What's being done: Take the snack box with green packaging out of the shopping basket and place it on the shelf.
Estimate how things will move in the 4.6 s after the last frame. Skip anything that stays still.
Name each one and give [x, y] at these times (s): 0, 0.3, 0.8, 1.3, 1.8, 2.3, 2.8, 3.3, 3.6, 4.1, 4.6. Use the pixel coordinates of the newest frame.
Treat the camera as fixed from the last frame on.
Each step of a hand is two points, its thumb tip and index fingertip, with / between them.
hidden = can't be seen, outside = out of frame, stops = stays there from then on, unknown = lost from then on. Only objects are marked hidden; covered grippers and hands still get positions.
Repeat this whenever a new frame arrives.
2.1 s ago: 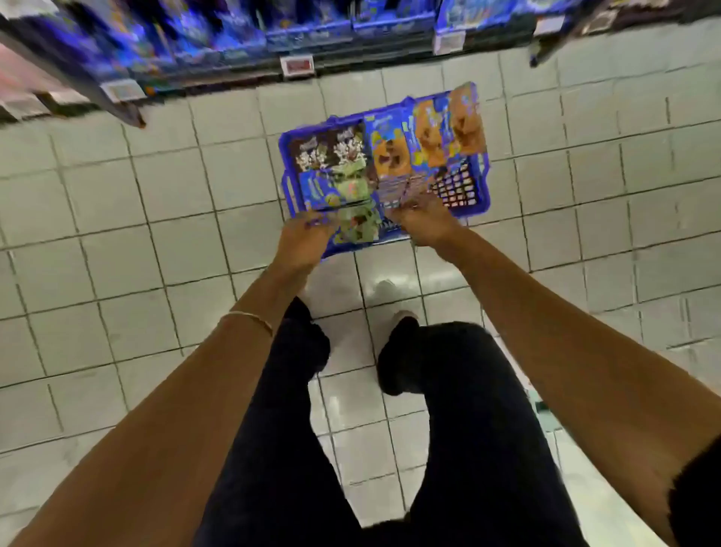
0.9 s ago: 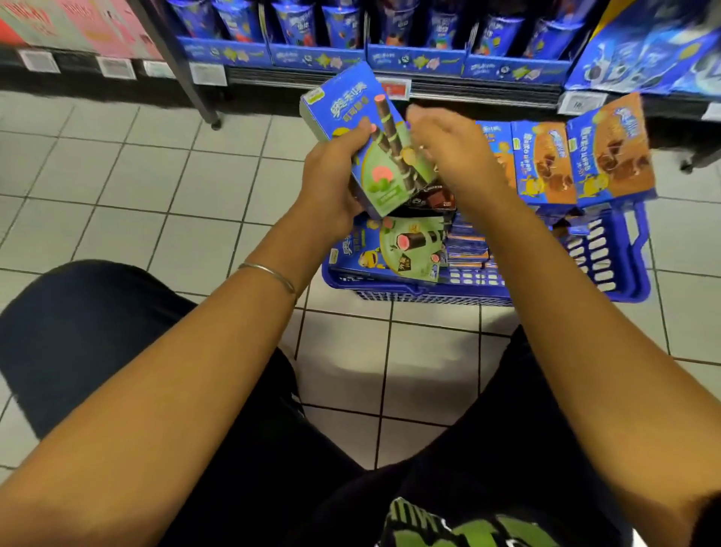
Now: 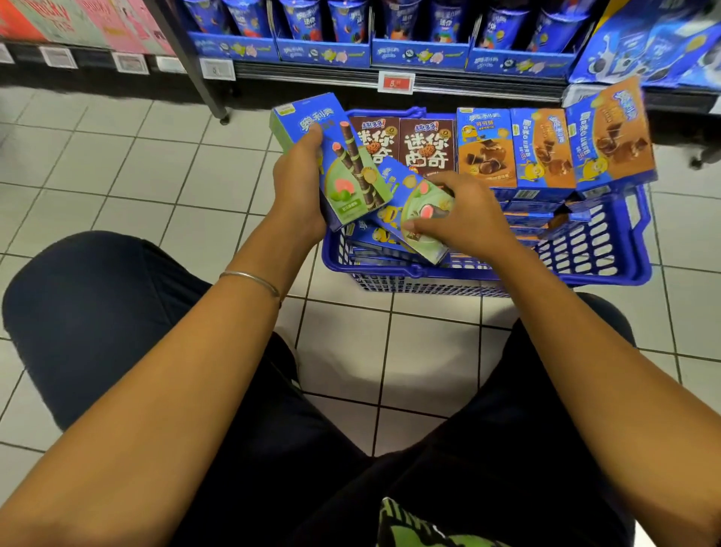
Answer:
green and blue Oreo box with striped wafer sticks: [332, 158] [351, 176] hidden hidden hidden hidden hidden hidden hidden hidden hidden
green and blue Oreo wafer roll box: [408, 208] [434, 147] [333, 173] [359, 208] [374, 127] [356, 132] [336, 128] [345, 154] hidden hidden hidden
green and blue Oreo wafer roll box: [377, 241] [377, 241] [398, 225] [415, 227] [393, 212] hidden hidden hidden hidden hidden hidden
green and blue Oreo wafer roll box: hidden hidden hidden hidden [402, 236] [389, 234] [426, 195] [377, 100] [357, 110] [348, 101] [351, 107]
left hand: [322, 135]/[338, 146] [335, 131]/[357, 156] [336, 168]/[340, 172] [361, 197]/[375, 197] [372, 127]/[403, 133] [355, 129]/[382, 135] [336, 120]/[363, 127] [327, 102]/[386, 140] [329, 98]/[385, 125] [329, 101]/[374, 122] [330, 105]/[373, 128]
right hand: [403, 226]/[427, 185] [439, 147]/[447, 149] [400, 234]/[416, 197] [412, 228]/[428, 200] [430, 137]/[398, 148] [397, 252]/[413, 210] [431, 193]/[447, 180] [390, 105]/[408, 114] [382, 110]/[391, 121] [406, 242]/[443, 225] [406, 227]/[414, 221]

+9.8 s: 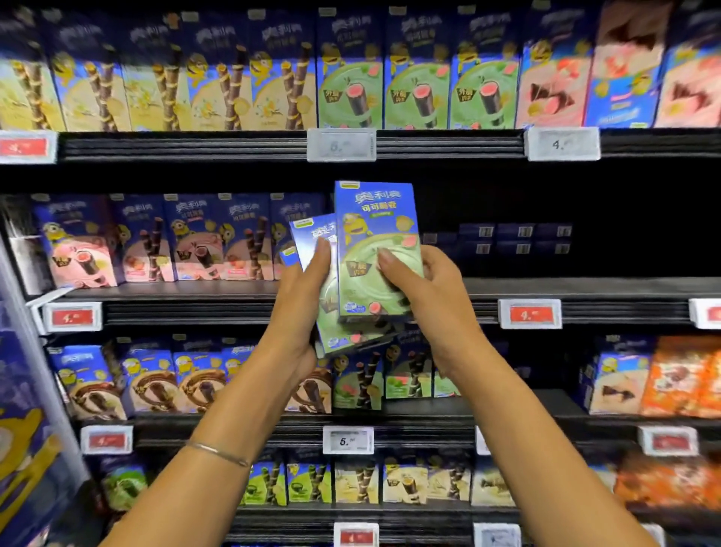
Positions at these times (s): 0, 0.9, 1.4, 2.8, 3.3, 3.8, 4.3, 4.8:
green and blue Oreo box with striped wafer sticks: hidden hidden hidden [344, 260] [348, 254] [394, 264] [473, 239] [387, 238]
green and blue Oreo wafer roll box: [332, 282] [302, 272] [308, 270] [451, 233] [441, 233] [444, 222] stops
green and blue Oreo wafer roll box: hidden hidden hidden hidden hidden hidden [367, 253] [304, 263]
green and blue Oreo wafer roll box: [379, 248] [398, 233] [390, 230] [412, 209] [412, 209] [412, 209] [412, 209] hidden
left hand: [329, 242]/[345, 251] [287, 242]/[298, 253] [294, 241]/[307, 249] [337, 223]/[335, 229] [338, 218]/[337, 226] [386, 221]/[383, 229] [360, 261]/[342, 218] [297, 273]/[280, 251]
right hand: [381, 253]/[387, 253] [413, 249]/[415, 258] [403, 250]/[411, 258] [459, 244]/[461, 249] [439, 244]/[453, 244] [395, 265]/[403, 256] [476, 246]/[480, 244] [386, 247]/[412, 250]

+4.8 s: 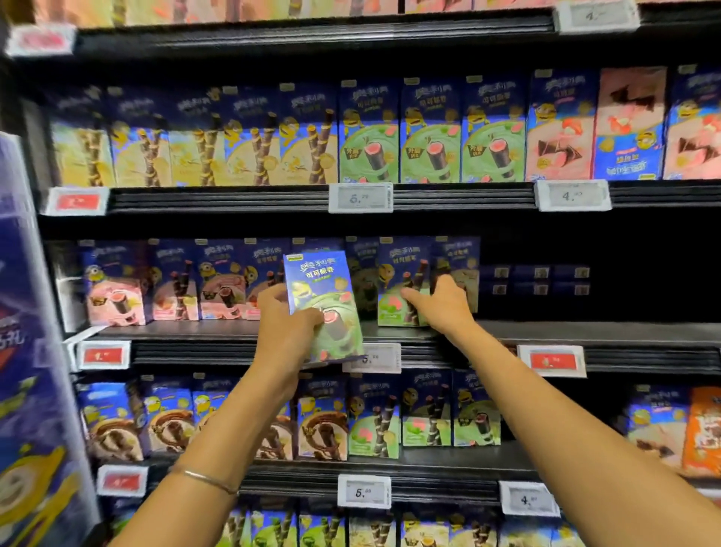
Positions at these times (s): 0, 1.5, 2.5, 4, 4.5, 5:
green and blue Oreo box with striped wafer sticks: [403, 281] [375, 286] [371, 282] hidden hidden hidden
green and blue Oreo wafer roll box: [323, 307] [428, 281] [415, 276] hidden hidden hidden
left hand: [316, 317]/[300, 295] [396, 279]/[389, 221] [364, 280]/[383, 227] outside outside outside
right hand: [403, 290]/[427, 292] [429, 291]/[448, 289] [434, 294]/[442, 293] outside outside outside

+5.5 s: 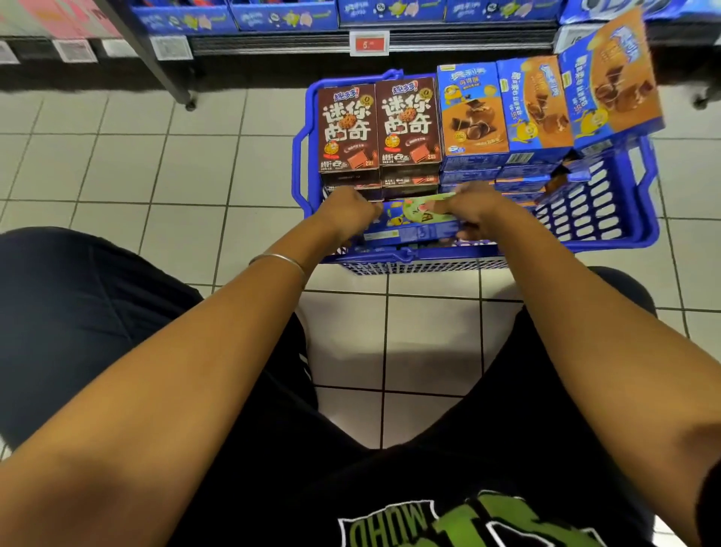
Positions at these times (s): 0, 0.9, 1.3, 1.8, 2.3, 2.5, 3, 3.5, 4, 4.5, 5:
green and blue Oreo wafer roll box: [408, 214] [368, 182] [351, 187] [332, 143] [333, 173] [334, 170] [340, 174] hidden hidden hidden hidden
green and blue Oreo box with striped wafer sticks: hidden hidden hidden [488, 109] [367, 116] [358, 107] [299, 83] [299, 98] [315, 124] [291, 109] [309, 96]
green and blue Oreo wafer roll box: hidden hidden hidden hidden hidden hidden [369, 231] [369, 231] [368, 228] [395, 181] [414, 6]
green and blue Oreo wafer roll box: hidden hidden hidden hidden hidden hidden [370, 247] [370, 247] [369, 245] [418, 211] [397, 78]
left hand: [380, 203]/[374, 217] [343, 159]/[352, 163] [326, 147]/[356, 160] [298, 112]/[331, 114] [321, 129]/[336, 128] [262, 108]/[336, 99] [314, 85]/[325, 82] [287, 103]/[321, 105] [316, 119]/[335, 114] [296, 109]/[314, 103] [333, 92]/[325, 96]
right hand: [421, 204]/[441, 206] [418, 243]/[439, 205] [408, 236]/[420, 212] [551, 91]/[527, 112] [423, 138]/[405, 153] [414, 127]/[392, 141] [404, 173]/[399, 203] [380, 253]/[386, 229] [388, 251]/[386, 220] [406, 170]/[424, 141] [470, 51]/[450, 56]

